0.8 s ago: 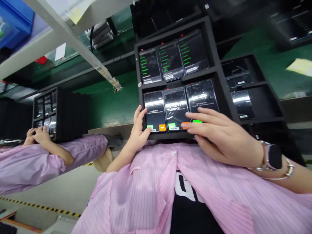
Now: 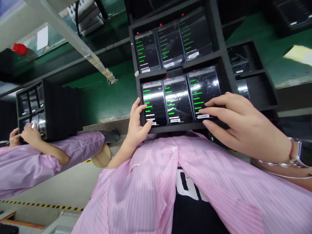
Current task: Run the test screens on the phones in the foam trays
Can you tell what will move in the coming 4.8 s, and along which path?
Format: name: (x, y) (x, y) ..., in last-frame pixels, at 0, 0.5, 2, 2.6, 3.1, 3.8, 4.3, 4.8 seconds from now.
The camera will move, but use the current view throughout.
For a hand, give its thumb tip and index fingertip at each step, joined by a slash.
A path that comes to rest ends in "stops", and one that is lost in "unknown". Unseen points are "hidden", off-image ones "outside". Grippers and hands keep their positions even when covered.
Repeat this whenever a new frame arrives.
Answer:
left hand: (152, 120)/(147, 107) (159, 127)/(152, 112) (153, 119)/(146, 103) (155, 97)/(147, 76) (169, 66)/(166, 50) (154, 91)/(150, 73) (155, 121)/(145, 102) (160, 123)/(156, 108)
right hand: (205, 124)/(192, 112) (187, 123)/(183, 109) (170, 129)/(169, 112) (213, 83)/(211, 63) (176, 52)/(171, 38) (191, 50)/(199, 20) unknown

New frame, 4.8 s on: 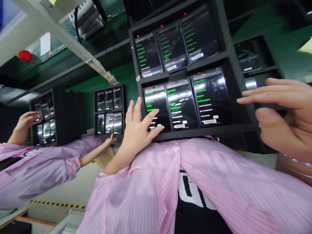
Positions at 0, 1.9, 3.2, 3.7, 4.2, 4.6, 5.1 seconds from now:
left hand: (164, 128)/(160, 113) (154, 125)/(140, 104) (154, 80)/(144, 67) (152, 61)/(141, 53) (152, 65)/(140, 57) (150, 66)/(139, 53) (148, 61)/(138, 50)
right hand: (252, 113)/(237, 99) (224, 127)/(210, 123) (194, 56)/(185, 48) (173, 43)/(178, 40) (181, 52)/(172, 49) (190, 49)/(180, 45) (210, 24)/(196, 25)

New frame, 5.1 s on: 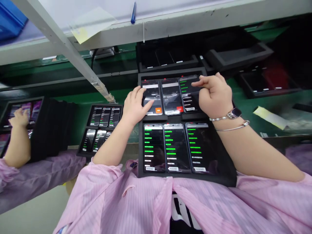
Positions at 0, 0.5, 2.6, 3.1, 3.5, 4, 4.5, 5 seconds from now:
black foam tray with six phones: (179, 118) (179, 118) (178, 118) (183, 105) (181, 119) stops
left hand: (153, 101)/(145, 89) (163, 69)/(156, 74) (141, 120)/(138, 106) unknown
right hand: (203, 90)/(193, 87) (177, 64)/(180, 72) (209, 107)/(211, 95) (262, 125)/(229, 114) (230, 135)/(221, 122) (192, 112)/(184, 108) (202, 107)/(198, 97) (193, 109)/(191, 99)

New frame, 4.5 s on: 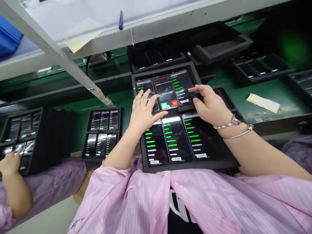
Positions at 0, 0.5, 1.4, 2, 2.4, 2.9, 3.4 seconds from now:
left hand: (166, 113)/(157, 97) (151, 109)/(143, 98) (142, 120)/(137, 110) (158, 161)/(146, 136) (159, 160)/(150, 142) (157, 160)/(151, 144) (137, 139)/(135, 123)
right hand: (194, 100)/(189, 90) (187, 103)/(184, 93) (210, 104)/(213, 93) (225, 152)/(214, 145) (202, 162)/(192, 156) (216, 140)/(221, 119) (236, 137)/(229, 118)

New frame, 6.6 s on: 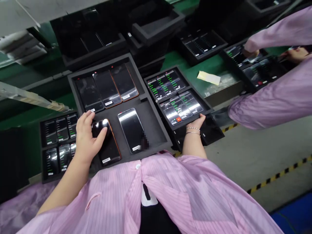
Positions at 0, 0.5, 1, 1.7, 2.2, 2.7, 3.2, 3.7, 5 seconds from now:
left hand: (106, 128)/(95, 111) (115, 128)/(108, 115) (119, 132)/(118, 118) (101, 81)/(96, 73) (91, 84)/(90, 75) (96, 83)/(90, 74) (97, 85)/(90, 73) (103, 92)/(98, 82) (123, 95)/(120, 88)
right hand: (201, 113)/(194, 108) (181, 117)/(180, 104) (134, 147)/(138, 124) (106, 90)/(110, 70) (113, 88)/(118, 75) (117, 88)/(121, 74) (116, 92)/(122, 76) (123, 97)/(126, 84) (128, 100)/(130, 85)

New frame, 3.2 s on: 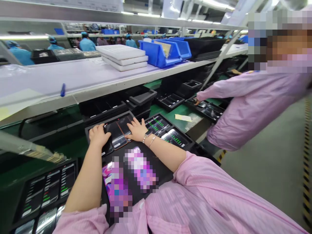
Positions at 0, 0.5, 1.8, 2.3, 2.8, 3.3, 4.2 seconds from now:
left hand: (110, 132)/(105, 124) (113, 137)/(110, 129) (130, 137)/(127, 132) (130, 222)/(125, 198) (113, 153)/(108, 147) (106, 186)/(87, 162) (132, 201)/(121, 184)
right hand: (125, 135)/(129, 124) (130, 138)/(131, 129) (134, 140)/(134, 129) (160, 186)/(152, 186) (126, 147)/(127, 139) (144, 154)/(135, 142) (151, 175)/(145, 167)

